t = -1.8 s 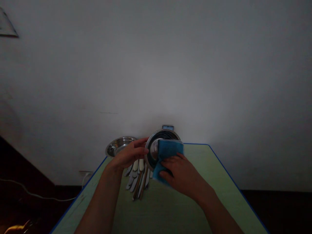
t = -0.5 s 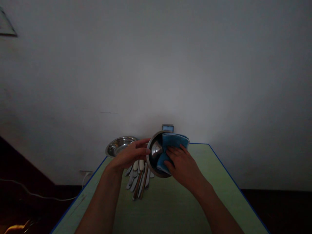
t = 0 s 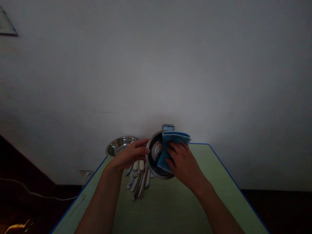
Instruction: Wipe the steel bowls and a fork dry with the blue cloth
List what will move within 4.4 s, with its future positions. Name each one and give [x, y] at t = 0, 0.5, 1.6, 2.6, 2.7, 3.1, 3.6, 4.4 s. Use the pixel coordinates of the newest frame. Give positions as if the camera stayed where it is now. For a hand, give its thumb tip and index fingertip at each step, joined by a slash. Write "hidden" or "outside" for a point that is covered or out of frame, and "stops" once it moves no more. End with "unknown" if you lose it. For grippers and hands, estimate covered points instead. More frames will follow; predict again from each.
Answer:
steel bowl: [165, 155] [168, 157] [170, 158] [171, 158] [171, 158] [172, 157] [171, 154] [170, 150]
blue cloth: [172, 148] [172, 146] [170, 141] [168, 140] [167, 140] [163, 142] [161, 145] [160, 149]
right hand: [167, 159]/[165, 148] [169, 156]/[165, 145] [166, 156]/[158, 143] [166, 156]/[159, 135] [166, 157]/[158, 135] [166, 159]/[153, 139] [166, 163]/[150, 143] [168, 166]/[150, 148]

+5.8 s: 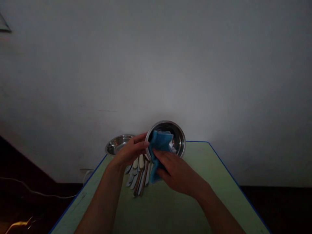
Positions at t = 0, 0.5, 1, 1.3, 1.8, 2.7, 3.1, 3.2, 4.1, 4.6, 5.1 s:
steel bowl: [166, 142] [165, 143] [164, 146] [162, 147] [162, 150] [157, 148] [158, 146] [159, 147] [163, 152] [165, 156] [166, 162]
blue cloth: [160, 150] [161, 151] [163, 153] [162, 152] [163, 153] [163, 148] [166, 144] [167, 143] [175, 146] [176, 149] [174, 150]
left hand: [150, 144]/[155, 134] [150, 145]/[154, 132] [150, 145]/[153, 133] [148, 145]/[153, 134] [148, 145]/[154, 136] [144, 145]/[150, 138] [146, 143]/[150, 137] [147, 144]/[151, 137] [150, 148]/[154, 137] [151, 150]/[157, 139] [153, 152]/[161, 145]
right hand: [157, 171]/[151, 151] [161, 171]/[153, 156] [166, 171]/[156, 161] [169, 170]/[157, 163] [171, 170]/[159, 165] [173, 166]/[162, 156] [170, 158]/[165, 147] [170, 157]/[167, 144] [175, 148]/[177, 137] [174, 146]/[177, 139] [173, 146]/[175, 141]

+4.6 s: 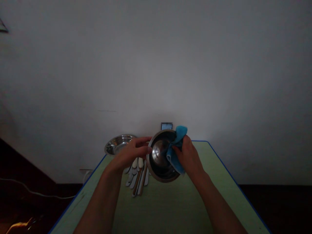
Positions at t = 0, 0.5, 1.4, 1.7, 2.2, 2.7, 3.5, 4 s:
steel bowl: [166, 156] [167, 162] [165, 158] [169, 146] [170, 144] [169, 146] stops
left hand: [152, 150]/[158, 139] [154, 151]/[161, 145] unknown
right hand: [175, 146]/[178, 138] [174, 145]/[176, 141] [176, 143]/[179, 140] [182, 139]/[185, 137] [181, 140]/[184, 138] stops

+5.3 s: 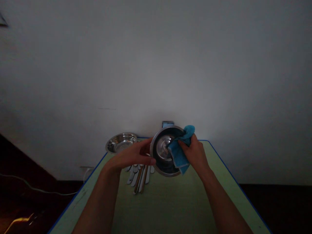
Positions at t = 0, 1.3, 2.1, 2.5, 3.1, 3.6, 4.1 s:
steel bowl: [169, 151] [169, 149] [167, 156] [166, 154] [167, 159] [166, 163] [165, 153]
blue cloth: [180, 150] [180, 150] [178, 156] [178, 156] [178, 159] [177, 160] [177, 154]
right hand: [180, 140]/[184, 137] [180, 140]/[183, 137] [177, 147]/[181, 145] [178, 147]/[181, 146] [177, 149]/[180, 146] [175, 150]/[177, 146] [178, 145]/[181, 144]

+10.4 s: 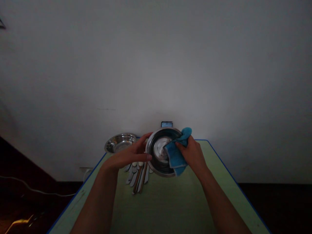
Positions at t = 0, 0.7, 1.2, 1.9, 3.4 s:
steel bowl: [165, 151] [165, 155] [164, 163] [164, 162] [170, 161]
blue cloth: [177, 152] [177, 154] [174, 155] [175, 158] [175, 160]
left hand: [151, 158]/[156, 134] [151, 159]/[159, 136] [151, 159]/[162, 141] [149, 146]/[156, 135] [156, 169]/[158, 168]
right hand: [178, 142]/[181, 140] [176, 144]/[180, 140] [172, 147]/[174, 141] [172, 147]/[172, 144] [170, 153]/[172, 158]

